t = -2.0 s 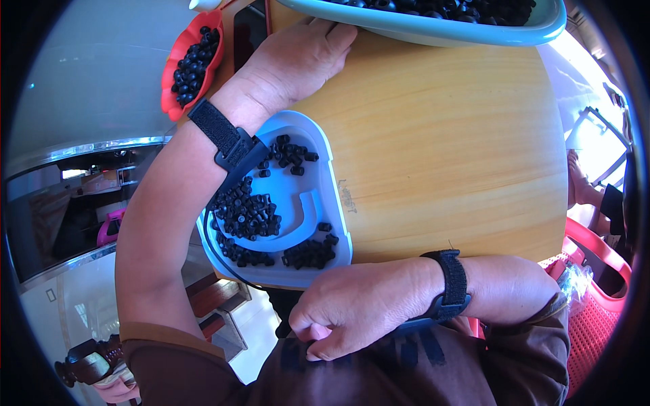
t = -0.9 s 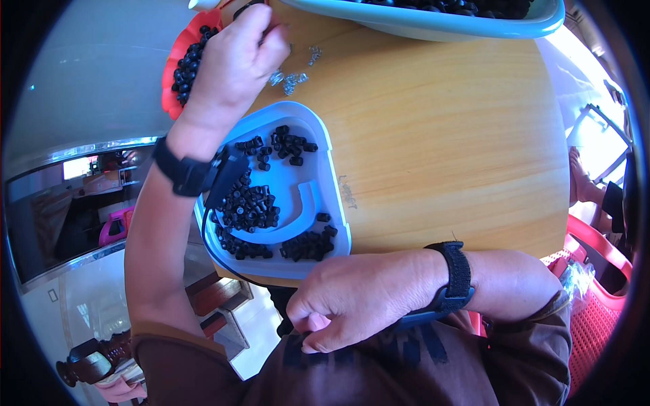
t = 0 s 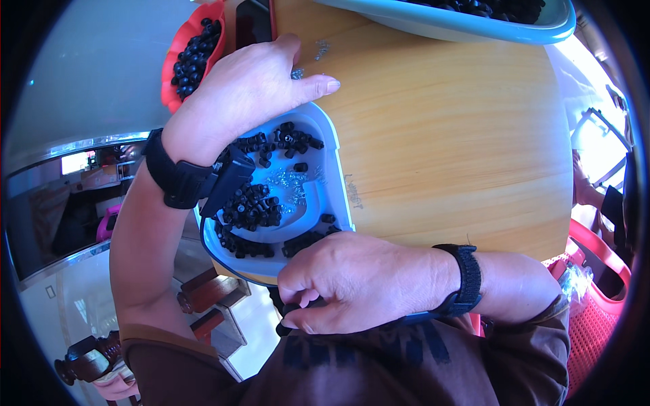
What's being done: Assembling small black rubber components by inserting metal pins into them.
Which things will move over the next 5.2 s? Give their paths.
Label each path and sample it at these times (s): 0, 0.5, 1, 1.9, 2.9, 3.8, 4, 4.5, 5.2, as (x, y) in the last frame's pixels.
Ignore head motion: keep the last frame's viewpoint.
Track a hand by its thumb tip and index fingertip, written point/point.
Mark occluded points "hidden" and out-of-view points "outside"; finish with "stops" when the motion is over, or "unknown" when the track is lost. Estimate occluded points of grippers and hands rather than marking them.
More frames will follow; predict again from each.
bunch of small metal springs: (280, 52) (280, 52) (280, 52) (300, 42) hidden hidden (295, 159) hidden hidden
small cluster of metal springs: (322, 49) (322, 49) (322, 49) (322, 49) (322, 49) (322, 49) (322, 49) (297, 75) (253, 129)
left hand: (315, 80)/(286, 62) (309, 66)/(295, 63) (251, 83)/(252, 74) (329, 61)/(288, 57) (322, 46)/(312, 35) (246, 88)/(262, 66) (251, 113)/(260, 89) (331, 25)/(318, 21) (248, 111)/(247, 113)
right hand: (298, 316)/(304, 303) (308, 324)/(313, 310) (320, 335)/(330, 318) stops

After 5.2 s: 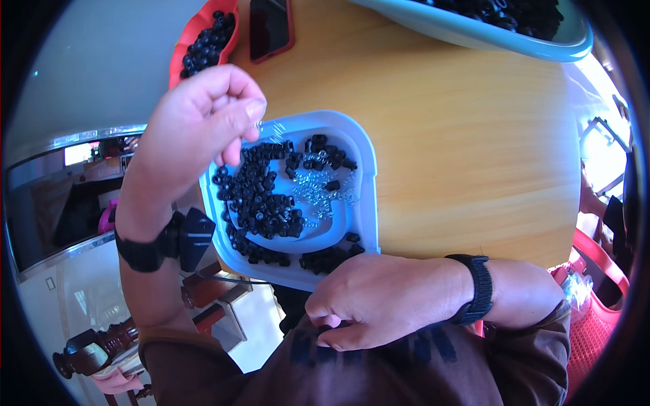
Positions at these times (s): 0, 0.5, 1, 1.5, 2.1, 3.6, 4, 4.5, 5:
black rounded hollow shell: hidden hidden (363, 338) (363, 300) (368, 306) (315, 268) (314, 273) (308, 278) (301, 273)
small metal spring: hidden hidden hidden hidden hidden (287, 250) (295, 276) (296, 273) (296, 269)
left hand: (264, 109)/(262, 111) (262, 240)/(256, 231) (296, 246)/(292, 232) (304, 213)/(300, 213) (260, 235)/(258, 221) (280, 255)/(272, 251) (294, 294)/(285, 271) (294, 299)/(291, 257) (309, 292)/(272, 243)
right hand: (331, 340)/(338, 323) (337, 341)/(344, 324) (367, 350)/(363, 332) (373, 316)/(357, 290) (379, 322)/(359, 295) (322, 280)/(312, 259) (326, 281)/(306, 253) (312, 287)/(304, 251) (306, 286)/(301, 256)

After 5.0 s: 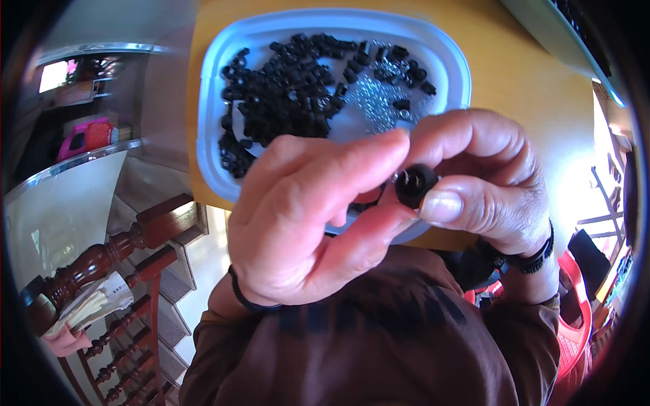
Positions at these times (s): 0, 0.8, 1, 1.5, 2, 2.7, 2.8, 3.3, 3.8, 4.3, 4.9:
black rounded hollow shell: (415, 187) (436, 186) (498, 244) (490, 167) (457, 179) (425, 172) (421, 173) (413, 161) (408, 168) (412, 178) (407, 176)
small metal spring: (408, 181) (434, 179) (500, 243) (487, 161) (453, 175) (418, 168) (414, 169) (398, 163) (399, 173) (402, 174) hidden
small black plunger insert: hidden hidden hidden hidden (373, 174) (386, 158) (387, 154) (382, 160) (389, 171) (375, 162) hidden
left hand: (397, 224)/(384, 130) (383, 210)/(382, 136) (377, 190)/(384, 157) (414, 205)/(413, 197) (374, 188)/(375, 159) (386, 182)/(378, 133) (381, 175)/(375, 132) (381, 177)/(378, 136) (351, 176)/(370, 142) (354, 187)/(364, 141) (357, 185)/(384, 145)
right hand: (440, 204)/(407, 164) (473, 201)/(425, 162) (545, 235)/(476, 183) (532, 190)/(468, 149) (492, 191)/(443, 161) (435, 189)/(416, 155) (432, 191)/(413, 156) (423, 193)/(411, 160) (407, 211)/(411, 169) (416, 222)/(411, 174) (405, 209)/(403, 175)

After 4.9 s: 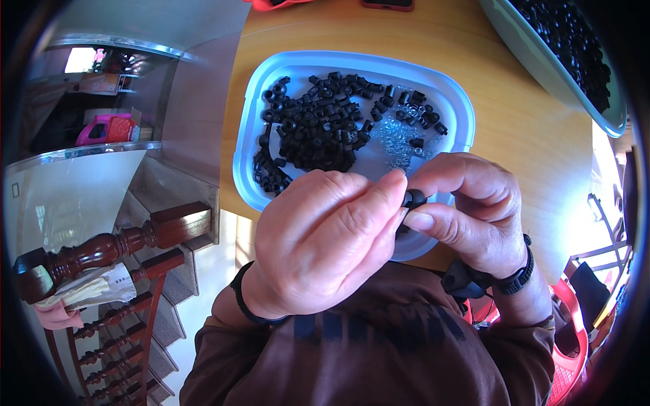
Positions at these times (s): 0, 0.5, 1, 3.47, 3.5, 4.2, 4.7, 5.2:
black rounded hollow shell: (414, 199) (417, 201) (390, 200) hidden hidden hidden hidden hidden
left hand: (375, 204)/(398, 173) (390, 214)/(406, 173) (394, 209)/(391, 176) (362, 168)/(363, 156) (363, 168)/(364, 156) (387, 219)/(405, 206) (341, 266)/(350, 254) (351, 317)/(353, 311)
right hand: (411, 225)/(412, 198) (419, 217)/(411, 197) (405, 213)/(381, 197) (393, 341)/(389, 322) (393, 340)/(388, 321) (391, 338)/(402, 317) (397, 342)/(401, 318) (421, 380)/(395, 360)

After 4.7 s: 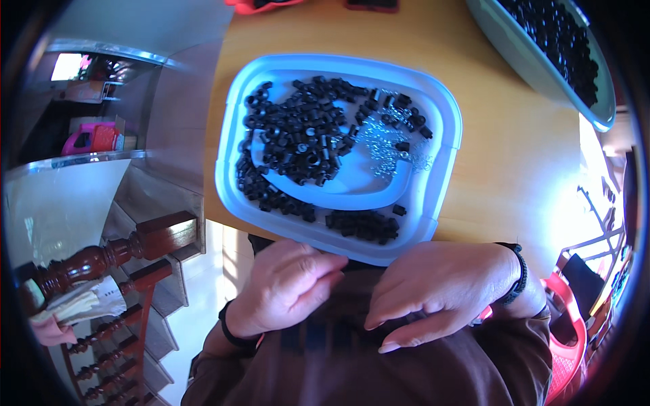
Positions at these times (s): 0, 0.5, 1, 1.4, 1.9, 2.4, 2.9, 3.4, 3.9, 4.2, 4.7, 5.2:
left hand: (332, 273)/(341, 260) (344, 323)/(346, 317) (354, 348)/(354, 344) (358, 366)/(355, 363) (352, 360)/(340, 354) (352, 355)/(341, 348) (357, 351)/(347, 343) (357, 348)/(347, 340) (357, 350)/(347, 340) (360, 350)/(348, 340) (358, 351)/(348, 338) (354, 347)/(347, 335)
right hand: (393, 346)/(395, 322) (420, 383)/(393, 365) unknown

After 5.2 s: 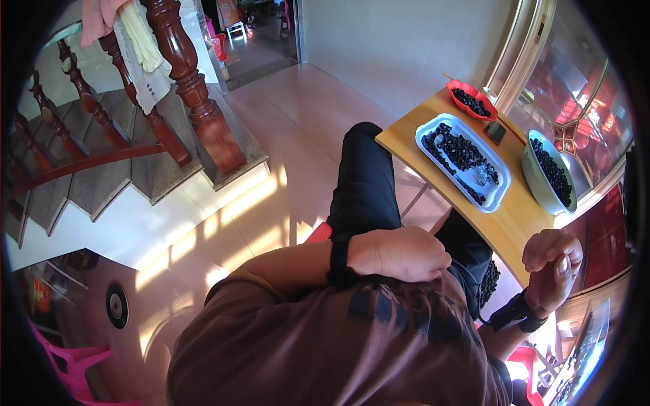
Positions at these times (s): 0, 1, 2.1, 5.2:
left hand: (436, 274)/(427, 266) (313, 175)/(311, 181) (311, 218)/(311, 222) unknown
right hand: (563, 261)/(547, 259) (460, 200)/(450, 207) (443, 229)/(433, 231) unknown

